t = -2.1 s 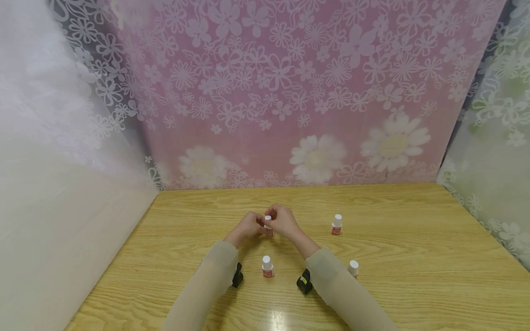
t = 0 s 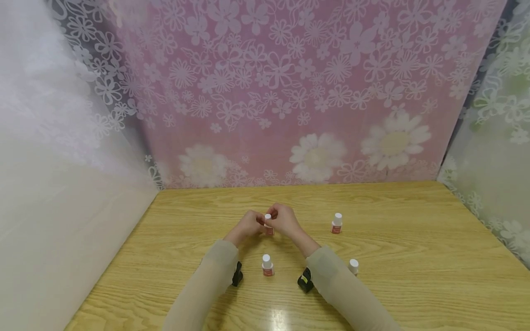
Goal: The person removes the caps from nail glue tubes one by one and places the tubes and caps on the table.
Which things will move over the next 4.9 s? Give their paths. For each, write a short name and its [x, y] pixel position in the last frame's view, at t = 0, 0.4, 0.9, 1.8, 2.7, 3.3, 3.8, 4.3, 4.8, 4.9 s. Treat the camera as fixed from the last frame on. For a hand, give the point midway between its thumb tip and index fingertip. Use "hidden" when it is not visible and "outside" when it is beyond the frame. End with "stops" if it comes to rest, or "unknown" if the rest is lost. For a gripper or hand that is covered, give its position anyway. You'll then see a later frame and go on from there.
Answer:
white glue cap with brush: [267, 218] [267, 217] [268, 215] [269, 211] [269, 208] [269, 206] [269, 207] [269, 209] [272, 206] [274, 205]
right hand: [272, 218] [271, 216] [270, 214] [272, 211] [273, 208] [273, 207] [274, 208] [273, 209] [276, 206] [278, 204]

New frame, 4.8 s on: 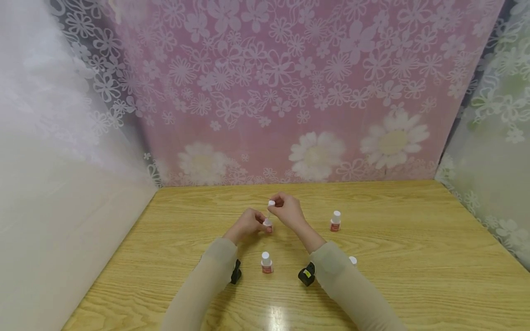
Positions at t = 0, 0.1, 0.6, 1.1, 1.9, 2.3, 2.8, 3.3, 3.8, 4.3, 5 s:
right hand: [275, 204] [277, 203] [284, 196] [283, 195] [282, 198] [281, 204] [281, 200] [281, 202] [280, 205] [280, 203] [281, 214]

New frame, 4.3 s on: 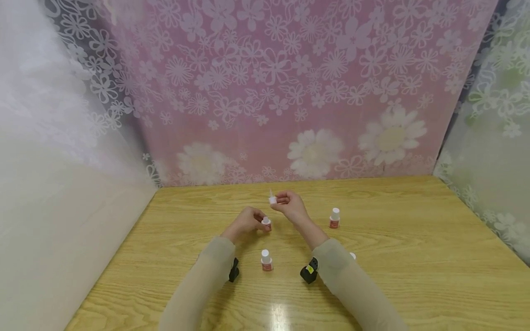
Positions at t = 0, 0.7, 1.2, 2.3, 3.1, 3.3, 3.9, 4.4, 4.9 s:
white glue cap with brush: [272, 200] [275, 211] [276, 219] [275, 223] stops
left hand: [275, 225] [273, 225] [273, 225] [273, 225] [268, 213] [266, 211] [279, 217] [294, 217] [315, 215]
right hand: [279, 201] [280, 212] [282, 220] [282, 225] [279, 210] [279, 209] [295, 214] [312, 214] [334, 212]

